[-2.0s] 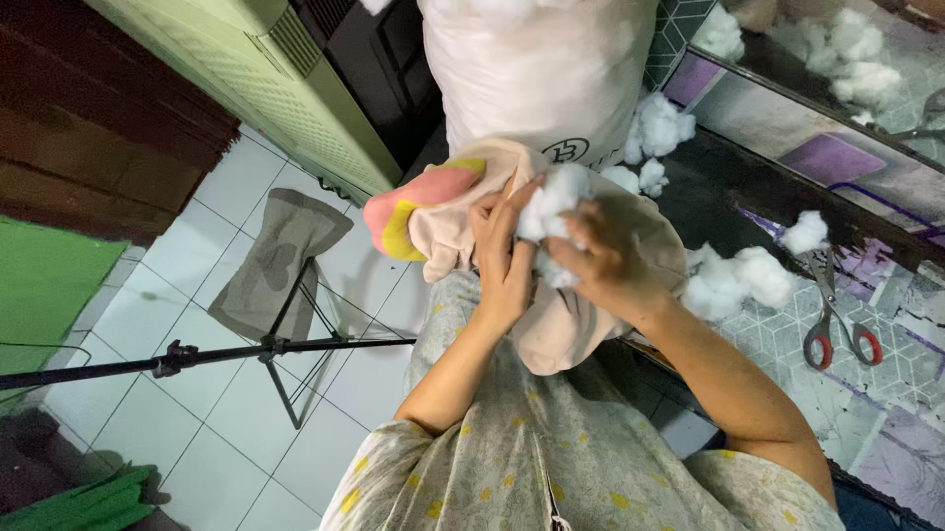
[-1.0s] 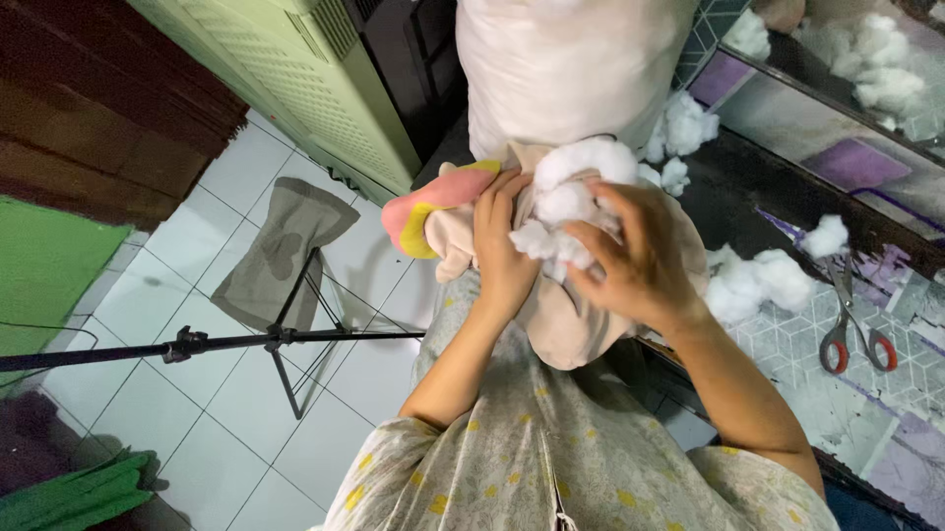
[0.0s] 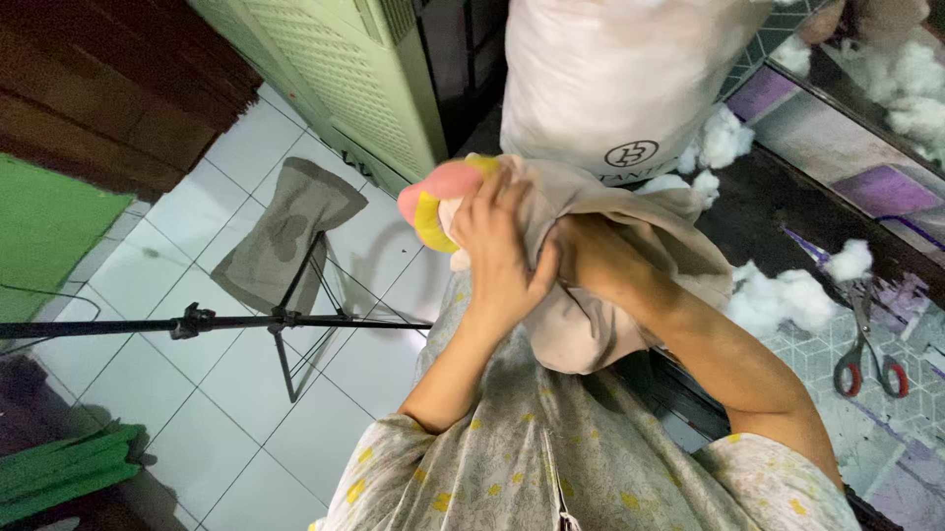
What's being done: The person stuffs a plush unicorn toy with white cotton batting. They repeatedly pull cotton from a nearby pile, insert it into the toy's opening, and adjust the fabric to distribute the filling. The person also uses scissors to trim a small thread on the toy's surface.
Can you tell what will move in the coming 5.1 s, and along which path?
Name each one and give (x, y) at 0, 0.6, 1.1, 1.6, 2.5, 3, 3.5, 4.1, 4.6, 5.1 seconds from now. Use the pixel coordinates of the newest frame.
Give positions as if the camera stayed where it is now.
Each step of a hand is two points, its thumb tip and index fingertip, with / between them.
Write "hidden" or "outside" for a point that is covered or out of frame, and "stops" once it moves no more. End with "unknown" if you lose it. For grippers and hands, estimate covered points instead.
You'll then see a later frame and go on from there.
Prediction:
plush unicorn toy: (576, 199) (576, 268) (561, 218) (602, 281) (624, 270) (625, 258) (625, 254) (626, 260) (609, 256) (596, 268)
white cotton wad: (564, 214) (592, 227) hidden hidden hidden hidden hidden hidden hidden hidden
elongated white cotton clump: (777, 301) (777, 301) hidden hidden (762, 296) (868, 258) (900, 241) (837, 229) (818, 217) (630, 230)
small white cotton tuft: (848, 261) (848, 261) (848, 261) (848, 261) (848, 261) (826, 209) (847, 200) (754, 220) (725, 180) hidden
left hand: (546, 238)/(533, 196) (586, 238)/(541, 165) (636, 271)/(660, 235) (606, 268)/(614, 249) (635, 255)/(626, 223) (639, 264)/(631, 225) (640, 263)/(631, 225) (640, 272)/(628, 241) (636, 271)/(601, 238) (625, 316)/(582, 271)
right hand: (563, 221)/(562, 198) (637, 269)/(662, 249) (691, 240)/(707, 239) (710, 249)/(725, 246) (723, 314)/(740, 263) (827, 261)/(850, 239) (855, 251)/(887, 227) (784, 238)/(791, 209) (759, 237)/(768, 219) (611, 253)/(617, 202)

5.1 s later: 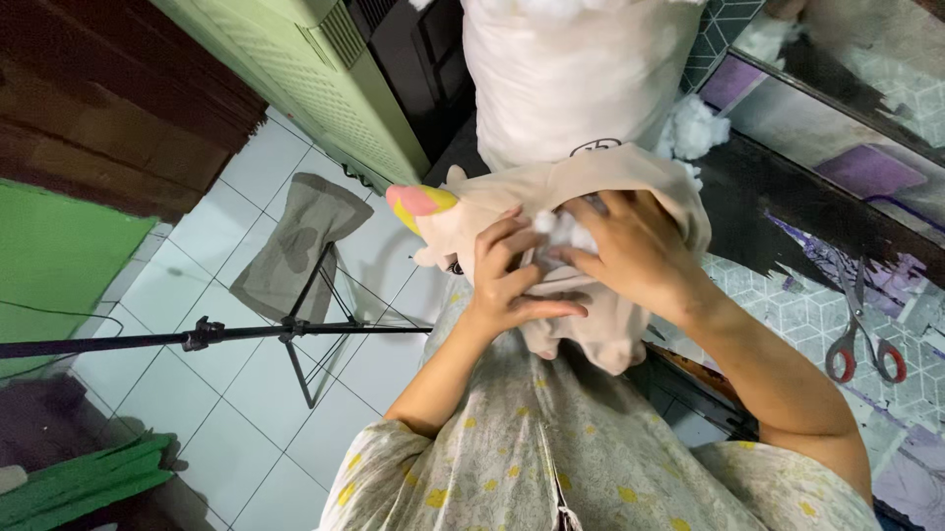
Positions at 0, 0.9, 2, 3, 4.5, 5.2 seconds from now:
plush unicorn toy: (554, 273) (579, 263) (572, 267) (577, 263) (563, 216) (565, 262)
elongated white cotton clump: (569, 236) (622, 218) (622, 218) (622, 218) hidden hidden
fluffy white cotton clump: (694, 127) (691, 130) (684, 145) (672, 139) (585, 259) (583, 245)
left hand: (583, 319)/(538, 277) (592, 277)/(590, 233) (570, 281)/(560, 244) (575, 277)/(565, 242) (573, 286)/(557, 280) (582, 279)/(563, 273)
right hand: (571, 256)/(571, 206) (696, 138)/(706, 95) (705, 144)/(711, 121) (646, 182)/(662, 148) (617, 285)/(590, 247) (637, 258)/(664, 229)

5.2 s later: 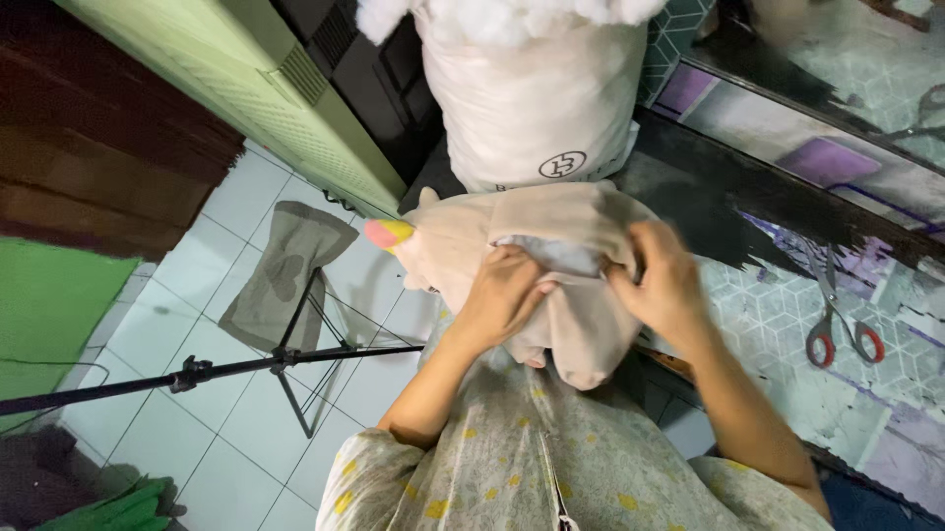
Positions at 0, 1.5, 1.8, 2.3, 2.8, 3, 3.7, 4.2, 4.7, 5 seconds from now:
plush unicorn toy: (539, 273) (602, 283) (597, 288) (562, 277) (544, 276) (540, 291) (519, 298) (495, 285) (475, 256) (481, 253)
left hand: (554, 288)/(537, 284) (605, 281)/(574, 272) (572, 296)/(583, 276) (589, 312)/(589, 295) (558, 313)/(539, 287) (535, 314)/(507, 316) (507, 315)/(502, 313) (485, 303)/(458, 269) (509, 274)/(494, 252) (533, 286)/(522, 255)
right hand: (607, 264)/(631, 235) (682, 146)/(678, 136) (687, 184)/(686, 156) (603, 303)/(570, 271) (541, 235)/(541, 210) (543, 292)/(529, 250) (489, 255)/(446, 225) (473, 225)/(463, 187) (546, 262)/(518, 236) (509, 233)/(501, 207)

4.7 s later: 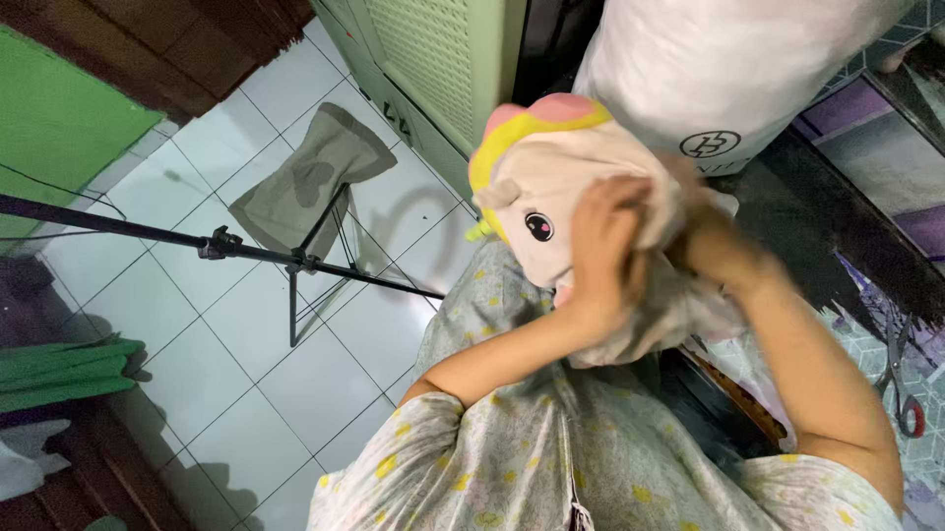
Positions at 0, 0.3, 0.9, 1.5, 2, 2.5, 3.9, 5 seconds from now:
plush unicorn toy: (591, 214) (598, 213) (609, 232) (622, 232) (624, 240) (628, 254) (604, 243) (617, 223)
left hand: (640, 242)/(645, 214) (661, 263)/(672, 225) (648, 303)/(650, 281) (639, 333)/(651, 323) (654, 188)/(660, 142) (621, 212)/(651, 153) (609, 201)/(627, 180) (646, 312)/(643, 249)
right hand: (650, 242)/(631, 207) (625, 201)/(624, 171) (695, 209)/(647, 196) (741, 183)/(730, 195) (619, 258)/(666, 222) (667, 236)/(686, 172) (701, 279)/(704, 264) (752, 227)/(789, 211)

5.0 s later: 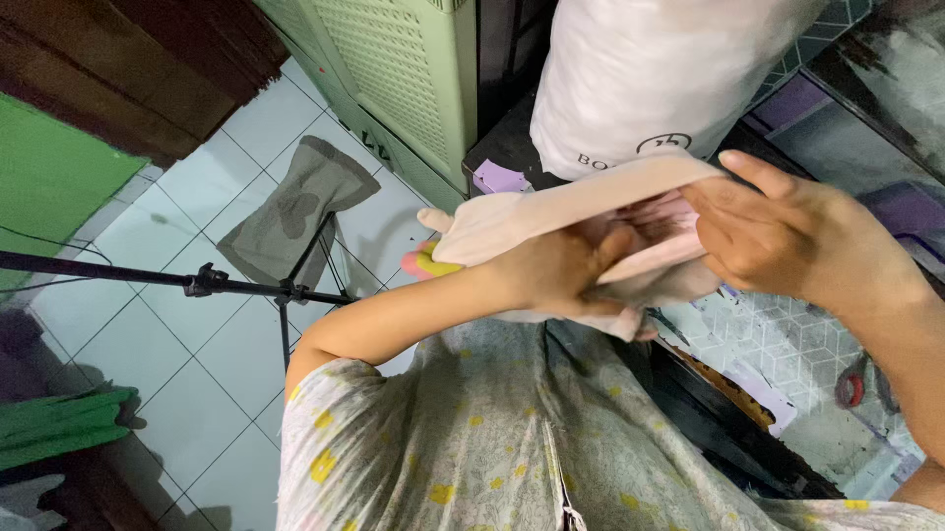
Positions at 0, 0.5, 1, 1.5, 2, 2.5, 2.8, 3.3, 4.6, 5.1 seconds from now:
plush unicorn toy: (576, 229) (594, 254) (676, 224) (622, 253) (617, 256) (633, 242) (645, 234) (644, 246) (634, 255) (617, 268)
large handful of white cotton: hidden hidden hidden hidden hidden hidden hidden outside outside (698, 239)
left hand: (613, 313)/(607, 252) (587, 341)/(600, 284) (611, 230)/(603, 228) (624, 244)/(648, 227) (625, 248)/(637, 219) (619, 217)/(626, 195) (629, 205)/(631, 185) (629, 202)/(632, 182) (618, 242)/(630, 225) (616, 268)/(631, 253)
right hand: (697, 224)/(730, 207) (724, 207)/(744, 196) (807, 183)/(826, 171) (732, 203)/(715, 186) (641, 235)/(617, 218) (770, 191)/(764, 166) outside outside outside (704, 240)/(684, 208)

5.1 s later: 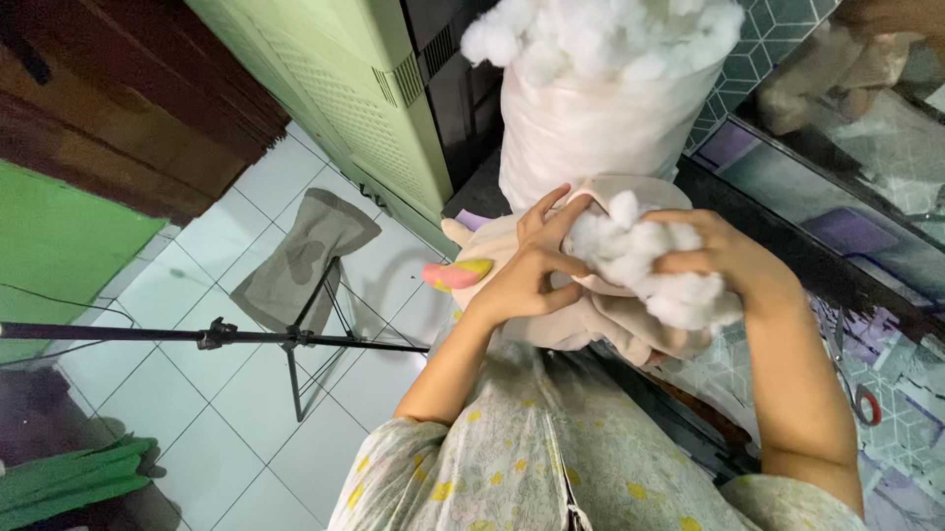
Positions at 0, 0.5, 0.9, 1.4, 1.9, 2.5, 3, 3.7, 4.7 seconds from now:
plush unicorn toy: (576, 295) (566, 289) (572, 295) (563, 301) (567, 298) (570, 306) (572, 298) (580, 335) (467, 346)
large handful of white cotton: (650, 263) (622, 288) (619, 271) (614, 247) (585, 237) (588, 241) hidden hidden (496, 344)
left hand: (575, 295)/(587, 280) (589, 317)/(603, 304) (568, 296)/(583, 276) (567, 292)/(580, 273) (582, 294)/(592, 274) (588, 286)/(588, 269) (602, 272)/(599, 256) (566, 298)/(565, 281) (456, 334)/(457, 319)
right hand: (654, 264)/(635, 236) (578, 241)/(573, 228) (603, 221)/(594, 227) (616, 312)/(633, 248) (583, 267)/(587, 261) (604, 283)/(587, 263) (641, 273)/(633, 247) (610, 256)/(597, 252) (520, 320)/(526, 314)

